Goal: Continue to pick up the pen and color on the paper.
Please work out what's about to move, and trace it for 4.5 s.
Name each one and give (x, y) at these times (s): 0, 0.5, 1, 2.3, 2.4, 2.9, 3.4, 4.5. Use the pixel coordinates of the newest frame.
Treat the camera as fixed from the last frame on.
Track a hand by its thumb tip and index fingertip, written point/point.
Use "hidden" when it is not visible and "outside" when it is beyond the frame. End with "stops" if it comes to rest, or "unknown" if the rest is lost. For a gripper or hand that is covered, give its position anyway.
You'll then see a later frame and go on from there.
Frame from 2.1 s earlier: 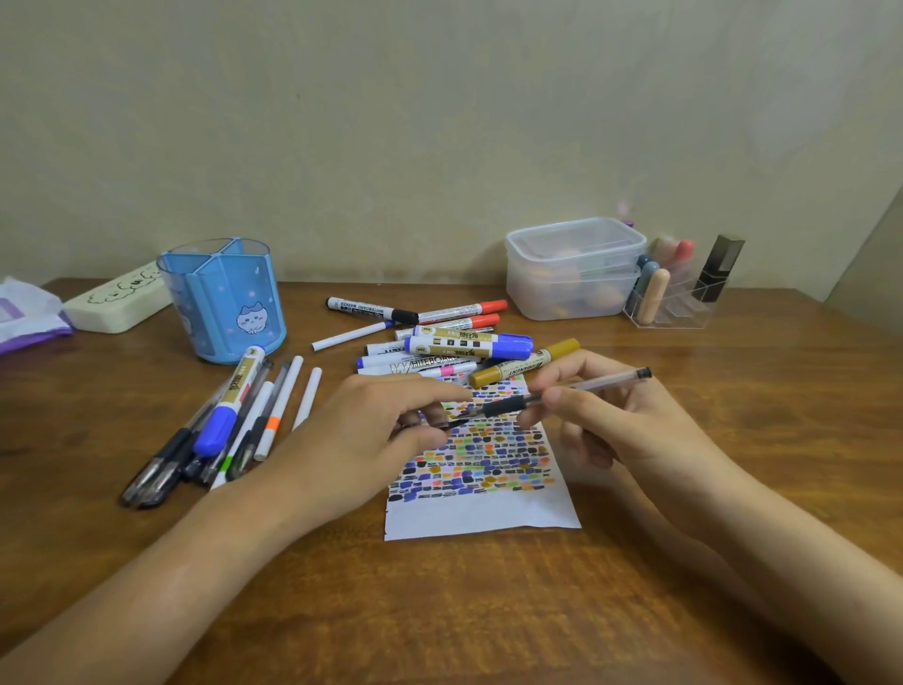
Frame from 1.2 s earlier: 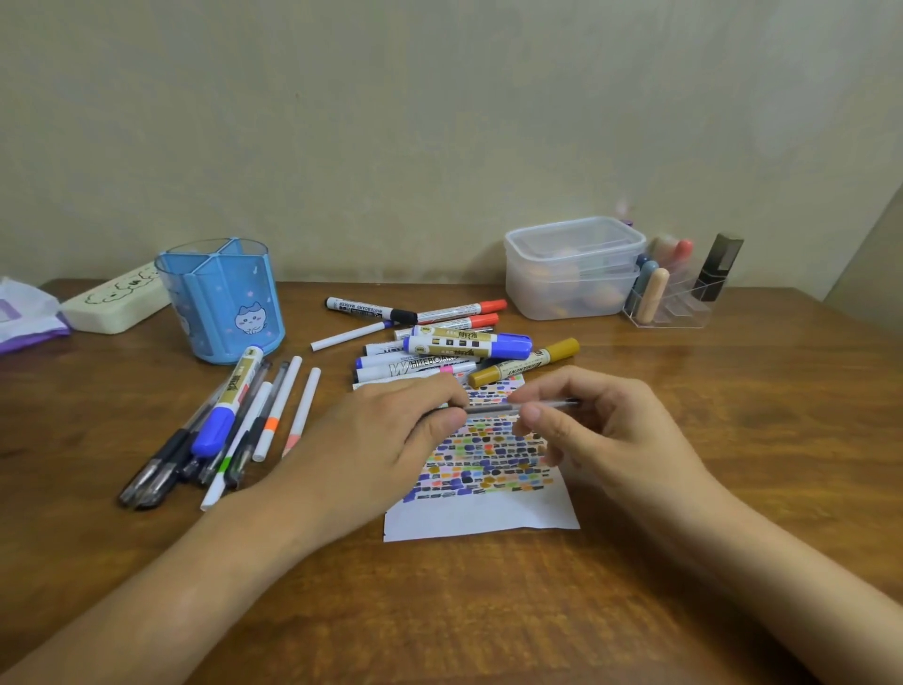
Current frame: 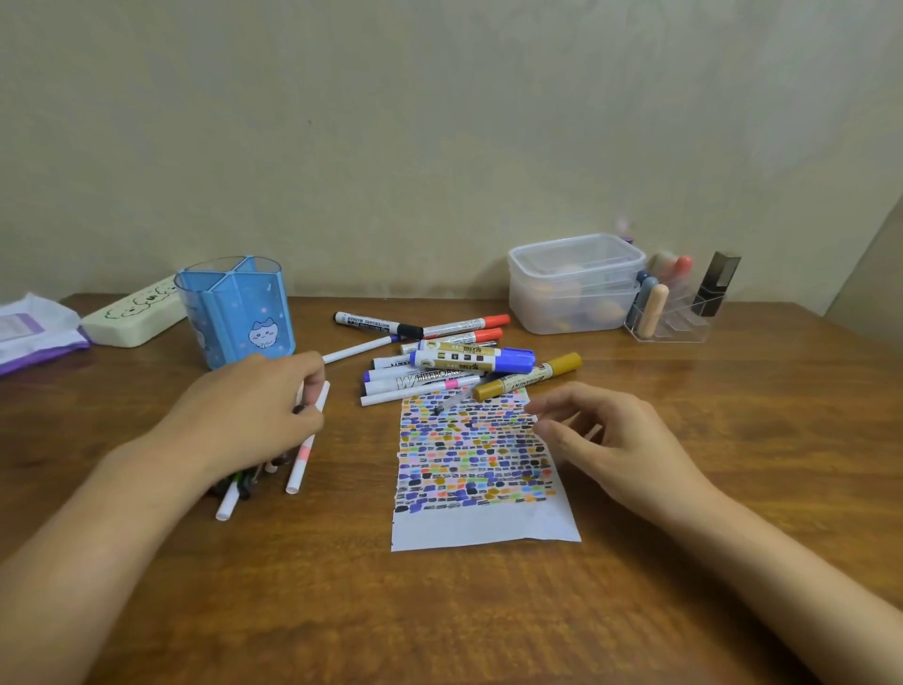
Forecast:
clear gel pen with black grip: (292, 421) (294, 431) (326, 400) stops
gold permanent marker: (528, 377) (528, 377) (525, 378) (519, 397) (530, 397) (520, 431) (516, 441) (515, 438)
left hand: (321, 403)/(315, 400) (321, 409)/(315, 417) (457, 458)/(466, 406) (452, 449)/(468, 414) (455, 448)/(469, 416) (489, 459)/(501, 430) (499, 455)/(487, 455) (523, 449)/(512, 444)
right hand: (537, 422)/(525, 410) (567, 412)/(553, 364) (562, 410)/(543, 349) (534, 411)/(520, 395) (527, 403)/(523, 405) (496, 441)/(503, 430) (490, 419)/(498, 459) (506, 419)/(510, 457)

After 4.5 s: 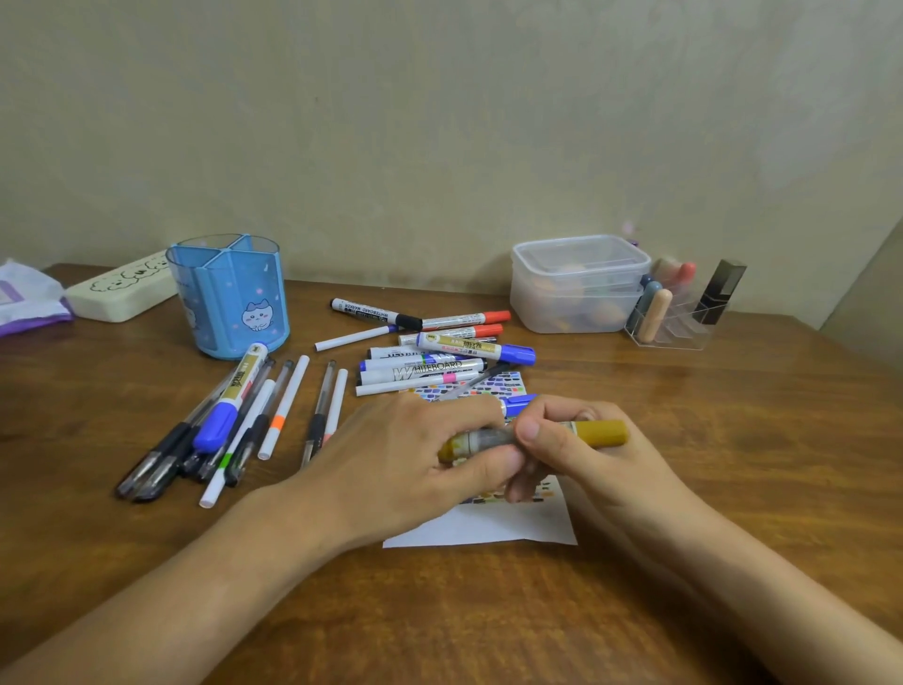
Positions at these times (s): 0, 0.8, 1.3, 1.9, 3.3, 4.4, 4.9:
gold permanent marker: (533, 438) (571, 406) (590, 416) (604, 426) (603, 426) (597, 392) (537, 398)
left hand: (527, 448)/(513, 443) (536, 490)/(492, 365) (467, 541)/(466, 442) (462, 537)/(472, 446) (463, 542)/(469, 447) (433, 458)/(452, 411) (429, 428)/(459, 382)
right hand: (511, 417)/(513, 456) (565, 387)/(549, 419) (556, 430)/(552, 428) (566, 435)/(570, 446) (567, 437)/(571, 448) (575, 388)/(571, 398) (565, 396)/(534, 385)

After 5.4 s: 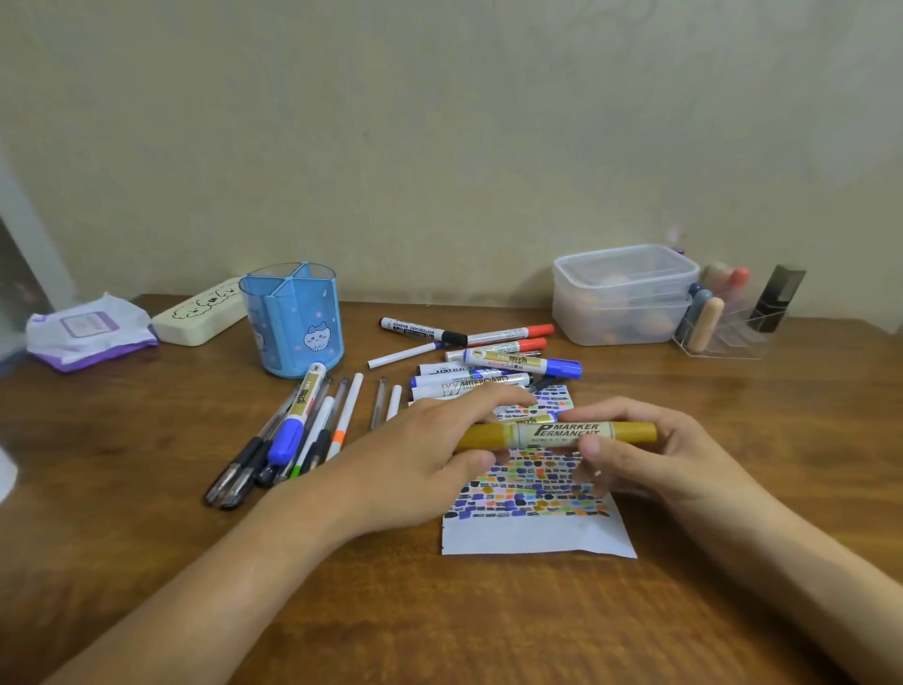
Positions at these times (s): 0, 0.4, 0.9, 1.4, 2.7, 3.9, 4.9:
gold permanent marker: (557, 435) (553, 445) (559, 448) (535, 452) (345, 472) (364, 406) (364, 406)
blue-capped white marker with gold label: (522, 418) (522, 418) (522, 418) (522, 418) (522, 418) (600, 377) (582, 448)
left hand: (498, 447)/(544, 390) (557, 466)/(549, 394) (540, 447)/(544, 421) (521, 460)/(525, 427) (413, 390)/(413, 383) (504, 468)/(506, 431) (546, 455)/(550, 438)
right hand: (579, 443)/(561, 420) (561, 466)/(565, 440) (566, 456)/(569, 449) (563, 463)/(554, 442) (580, 451)/(554, 399) (591, 418)/(577, 398) (567, 433)/(564, 466)

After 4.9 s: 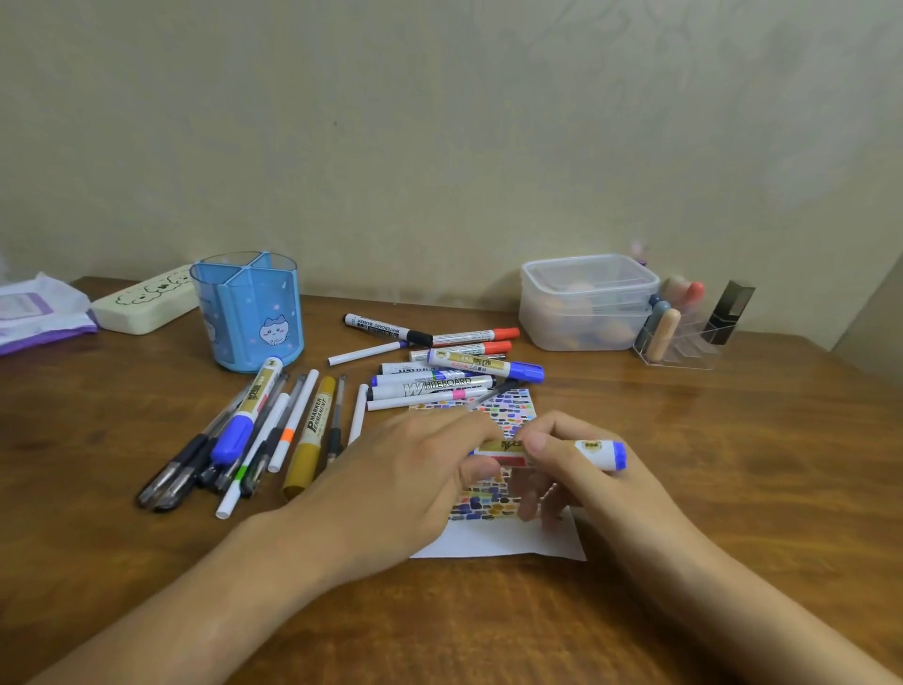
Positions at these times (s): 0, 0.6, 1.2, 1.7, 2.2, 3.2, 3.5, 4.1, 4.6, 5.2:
blue-capped white marker with gold label: (536, 452) (528, 474) (527, 481) (562, 436) (631, 403) (468, 482) (465, 484) (462, 486) (469, 488) (466, 494)
left hand: (501, 458)/(507, 441) (506, 481)/(501, 479) (529, 493)/(534, 490) (494, 484)/(492, 414) (429, 542)/(460, 456) (438, 550)/(468, 453) stops
right hand: (522, 436)/(519, 469) (505, 449)/(512, 506) (512, 455)/(511, 513) (566, 397)/(531, 449) (594, 390)/(586, 395) (456, 500)/(458, 488) (451, 507)/(454, 494) (451, 496)/(457, 491) (450, 506)/(456, 498) (454, 513)/(453, 507)

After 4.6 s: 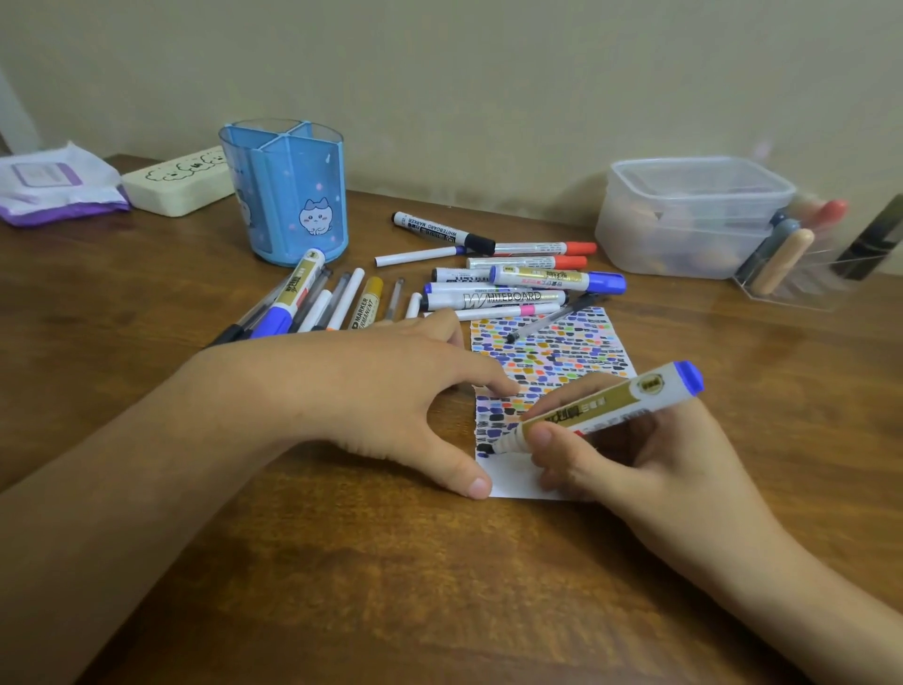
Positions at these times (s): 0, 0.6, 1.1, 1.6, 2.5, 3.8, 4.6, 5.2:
blue-capped white marker with gold label: (595, 410) (590, 419) (596, 414) (600, 410) (698, 354) (604, 343) (584, 354) (595, 343)
left hand: (498, 484)/(533, 380) (497, 483)/(534, 380) (498, 482)/(534, 380) (500, 482)/(535, 378) (507, 480)/(538, 373) (567, 333)/(536, 349) (571, 352)/(544, 331) (587, 370)/(561, 284)
right hand: (522, 432)/(531, 424) (526, 441)/(526, 434) (523, 440)/(526, 430) (530, 436)/(531, 427) (633, 361)/(599, 356) (697, 362)/(618, 330) (638, 366)/(604, 354) (634, 354)/(617, 352)

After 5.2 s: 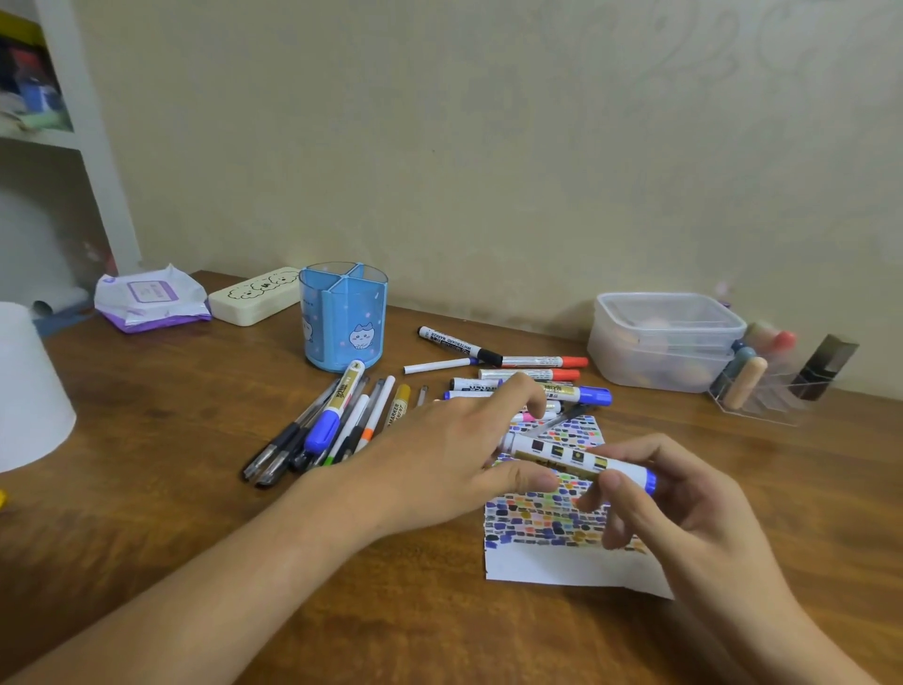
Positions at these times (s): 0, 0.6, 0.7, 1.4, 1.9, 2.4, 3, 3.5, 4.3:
blue-capped white marker with gold label: (571, 460) (580, 466) (582, 465) (570, 475) (566, 471) (375, 411) (373, 431) (379, 425) (379, 425)
clear gel pen with black grip: (560, 418) (560, 418) (560, 418) (560, 418) (560, 418) (560, 418) (560, 418) (560, 418) (547, 446)
left hand: (569, 479)/(550, 411) (563, 480)/(564, 430) (560, 479)/(559, 427) (571, 489)/(575, 452) (568, 476)/(566, 461) (390, 380)/(410, 361) (405, 389)/(407, 377) (534, 475)/(554, 431) (523, 446)/(538, 428)
right hand: (600, 469)/(591, 465) (612, 486)/(599, 455) (609, 479)/(603, 455) (608, 478)/(586, 492) (611, 467)/(587, 498) (607, 470)/(579, 475) (603, 475)/(578, 487) (611, 474)/(586, 488) (595, 484)/(577, 447)

